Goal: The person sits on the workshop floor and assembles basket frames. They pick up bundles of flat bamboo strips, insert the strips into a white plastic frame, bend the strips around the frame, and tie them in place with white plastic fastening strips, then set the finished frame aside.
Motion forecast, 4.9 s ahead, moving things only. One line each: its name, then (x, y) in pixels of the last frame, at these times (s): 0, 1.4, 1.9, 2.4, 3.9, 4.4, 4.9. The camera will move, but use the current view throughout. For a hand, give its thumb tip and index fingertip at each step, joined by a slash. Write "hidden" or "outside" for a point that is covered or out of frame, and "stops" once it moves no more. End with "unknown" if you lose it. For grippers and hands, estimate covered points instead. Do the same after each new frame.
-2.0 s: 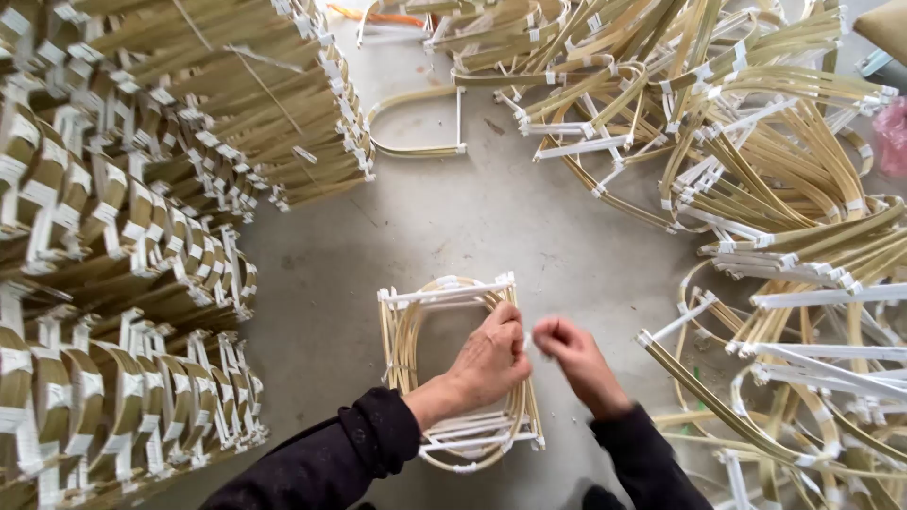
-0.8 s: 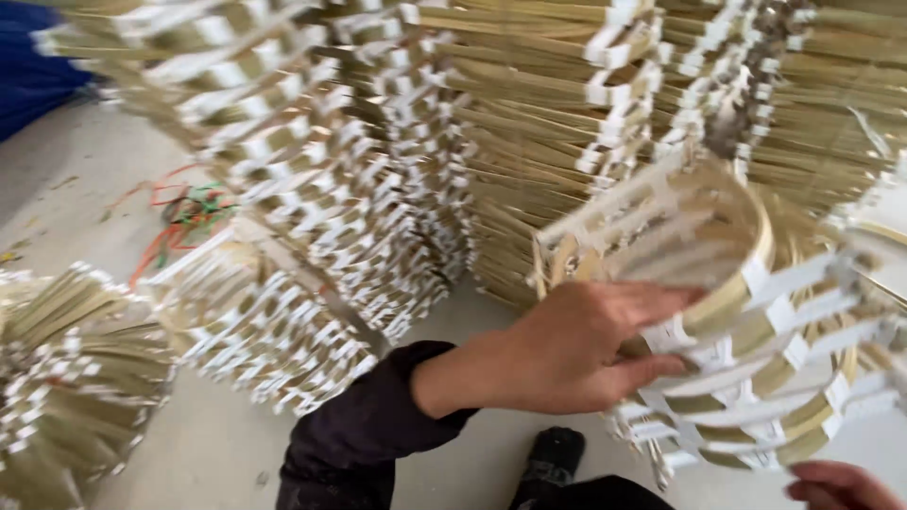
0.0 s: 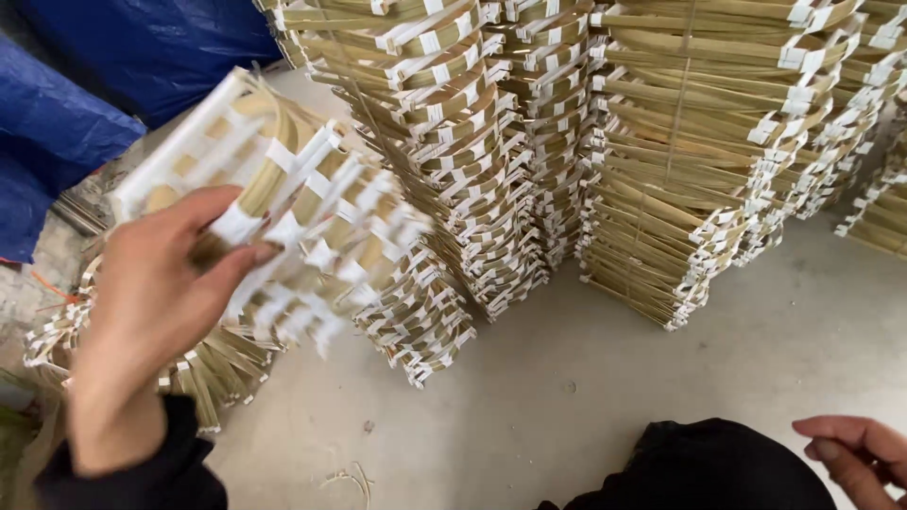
tied stack of bamboo frames: (276, 213) (354, 184) (354, 184) hidden hidden hidden hidden
left hand: (260, 250)/(243, 197) (766, 328)/(763, 318) outside outside (835, 495)/(851, 501) (842, 494)/(861, 502) outside

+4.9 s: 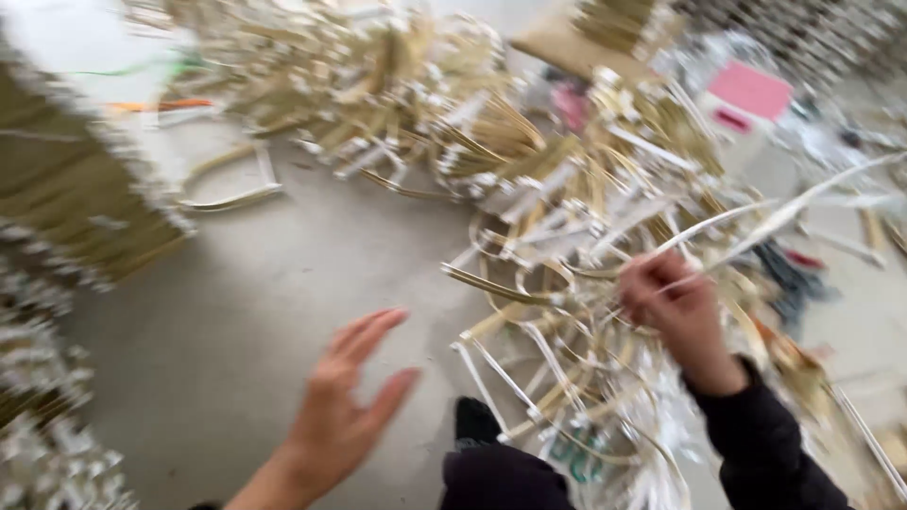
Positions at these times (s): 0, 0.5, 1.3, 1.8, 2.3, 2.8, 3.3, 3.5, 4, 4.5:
white plastic tie strips: (737, 238) (237, 318) (338, 287) (320, 304) (278, 299) stops
D-shaped bamboo frame: (510, 276) (498, 264) (485, 251) (338, 269) (326, 333) stops
D-shaped bamboo frame: hidden hidden hidden hidden hidden (463, 216) (399, 134) (372, 137) (330, 290) (350, 338)
D-shaped bamboo frame: hidden hidden hidden hidden hidden (460, 214) (390, 128) (354, 127) (317, 283) (363, 369)
bunch of D-shaped bamboo frames: hidden hidden hidden hidden (520, 253) (461, 271) (424, 225) (398, 229) stops
left hand: (410, 375)/(397, 313) (294, 378)/(315, 369) (294, 362)/(302, 364) (298, 372)/(309, 366) (298, 368)/(287, 346) (305, 327)/(274, 309) (370, 285)/(359, 251) (339, 257)/(342, 244) (296, 266)/(311, 258) (319, 356)/(324, 363)
right hand: (633, 280)/(629, 277) (322, 270)/(320, 289) (454, 277)/(463, 254) (380, 300)/(368, 297) (450, 284)/(428, 253) (448, 207)/(456, 200) (412, 106)/(409, 106) (401, 111)/(396, 109) (312, 222)/(314, 239) (350, 261)/(364, 263)

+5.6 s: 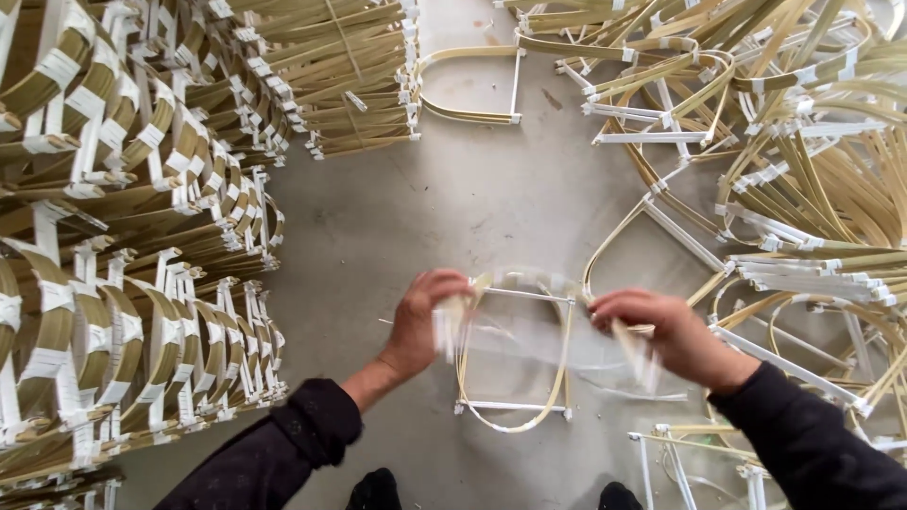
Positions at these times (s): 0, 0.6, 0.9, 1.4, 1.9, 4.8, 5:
D-shaped bamboo frame: (543, 319) (526, 345) stops
bunch of D-shaped bamboo frames: (649, 262) (647, 269) (653, 231) (575, 277) (550, 276) outside outside
left hand: (470, 306)/(468, 285) (469, 353)/(450, 307) (483, 353)/(457, 302) (502, 264)/(501, 260) (491, 276)/(498, 264) (590, 507)/(603, 495) (574, 509)/(594, 488)
right hand: (613, 337)/(597, 320) (653, 347)/(651, 326) (671, 276)/(669, 266) (687, 263)/(653, 244) (616, 354)/(597, 342) outside outside/(754, 479)

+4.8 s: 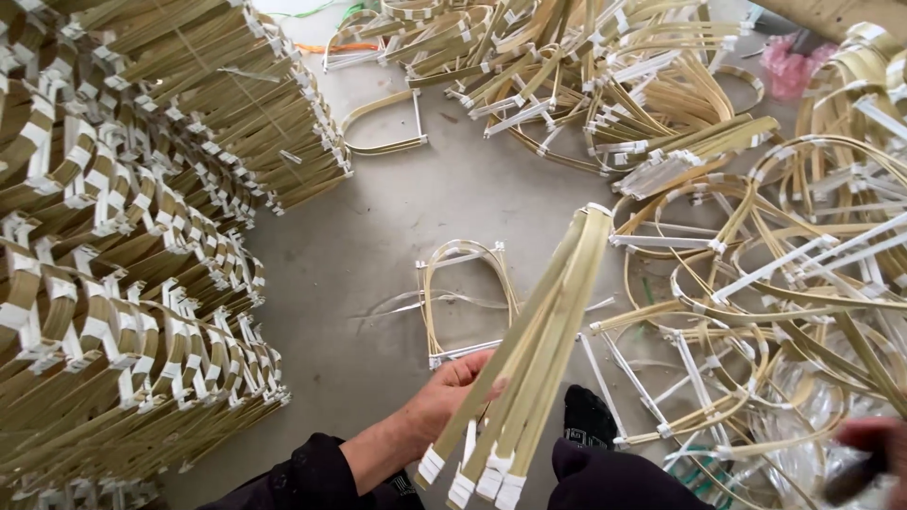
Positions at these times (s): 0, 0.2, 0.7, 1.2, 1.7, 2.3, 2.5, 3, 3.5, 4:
bunch of D-shaped bamboo frames: (527, 361) (536, 359) (485, 340) (527, 363) (516, 367) (501, 377) (494, 360) (515, 363) stops
dark-bladed knife: (857, 477) (656, 404) (548, 428) (513, 391) (523, 381) (525, 374) (525, 422) (535, 420) (532, 414) (535, 405)
left hand: (504, 374)/(523, 372) (489, 375)/(510, 365) (453, 353)/(479, 362) (468, 374)/(483, 388) (453, 377)/(471, 384) (439, 384)/(446, 396) (445, 367)/(467, 369) (457, 372)/(476, 375) (457, 375)/(474, 379) (455, 373)/(469, 380)
right hand: (832, 426)/(807, 403) (658, 365)/(635, 329) (500, 387)/(484, 380) (517, 392)/(500, 371) (522, 376)/(505, 338) (521, 368)/(505, 339) (504, 384)/(481, 365) (501, 392)/(488, 364) (512, 386)/(498, 353) (512, 378)/(497, 351)

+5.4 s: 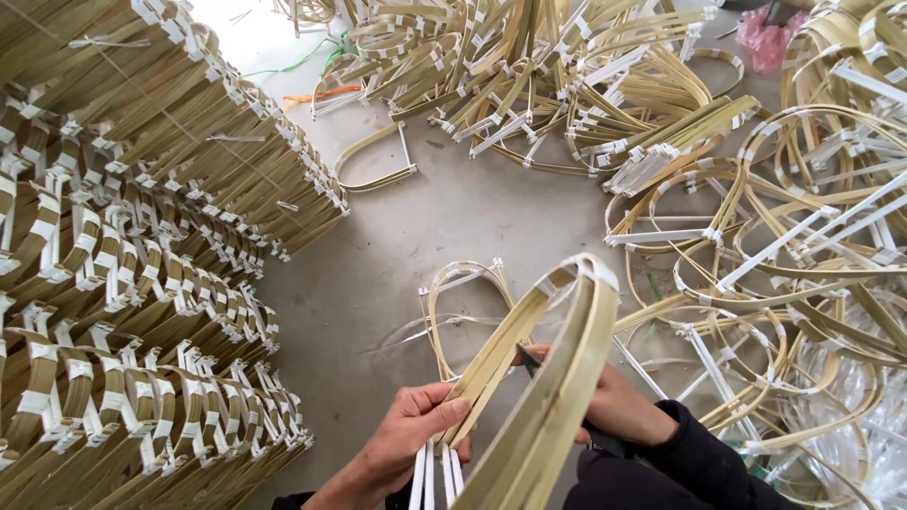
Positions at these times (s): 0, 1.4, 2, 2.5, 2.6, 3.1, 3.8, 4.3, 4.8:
bunch of D-shaped bamboo frames: (524, 385) (517, 383) (472, 257) (507, 385) (509, 391) (476, 393) (504, 400) (507, 409) (488, 394)
dark-bladed knife: (574, 411) (574, 411) (550, 434) (557, 353) (555, 351) (575, 426) (545, 431) (549, 436) (554, 444)
left hand: (464, 398)/(486, 395) (461, 402)/(482, 399) (454, 361)/(435, 317) (442, 359)/(472, 353) (434, 355)/(474, 375) (467, 386)/(479, 376) (470, 390)/(488, 377) (470, 397)/(486, 384) (474, 401)/(489, 382)
right hand: (538, 391)/(516, 361) (549, 370)/(526, 347) (520, 401)/(491, 363) (548, 355)/(537, 337) (555, 357)/(538, 337) (523, 374)/(500, 354) (512, 403)/(502, 409) (526, 436)/(508, 397) (507, 402)/(485, 374)

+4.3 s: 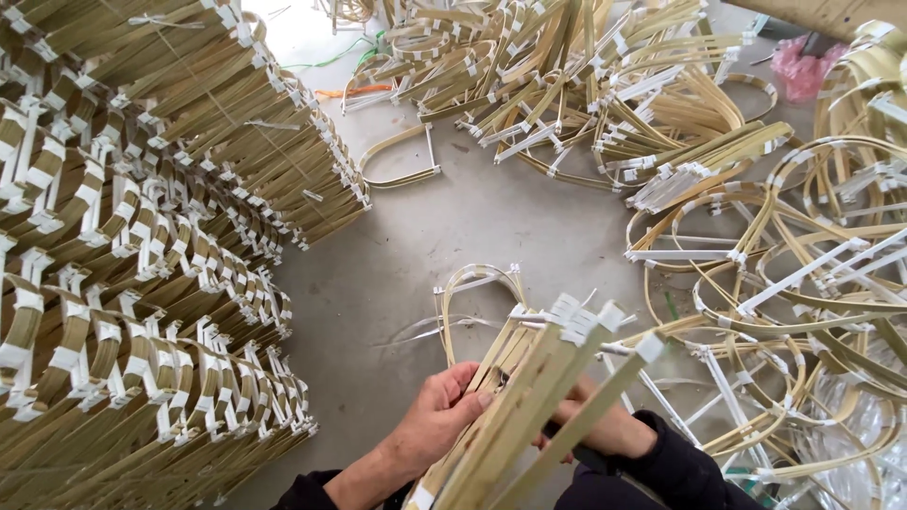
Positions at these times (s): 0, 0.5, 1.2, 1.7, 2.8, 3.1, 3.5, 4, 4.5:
bunch of D-shaped bamboo frames: (524, 404) (508, 387) (538, 402) (543, 407) (533, 415) (529, 408) (536, 386) (420, 341) (510, 363)
dark-bladed knife: (564, 435) (572, 442) (525, 398) (522, 397) (589, 421) (583, 397) (577, 369) (546, 297) (629, 405)
left hand: (489, 388)/(504, 377) (495, 392)/(510, 375) (494, 382)/(510, 368) (491, 381)/(505, 368) (488, 410)/(506, 388) (496, 405)/(513, 385) (496, 380)/(511, 372) (487, 347)/(498, 345) (497, 366)/(508, 358)
right hand: (540, 433)/(526, 392) (527, 396)/(505, 367) (537, 411)/(524, 391) (520, 399)/(510, 384) (574, 386)/(550, 389) (561, 398)/(551, 363) (548, 376)/(538, 316) (523, 296)/(520, 260) (595, 336)/(573, 349)

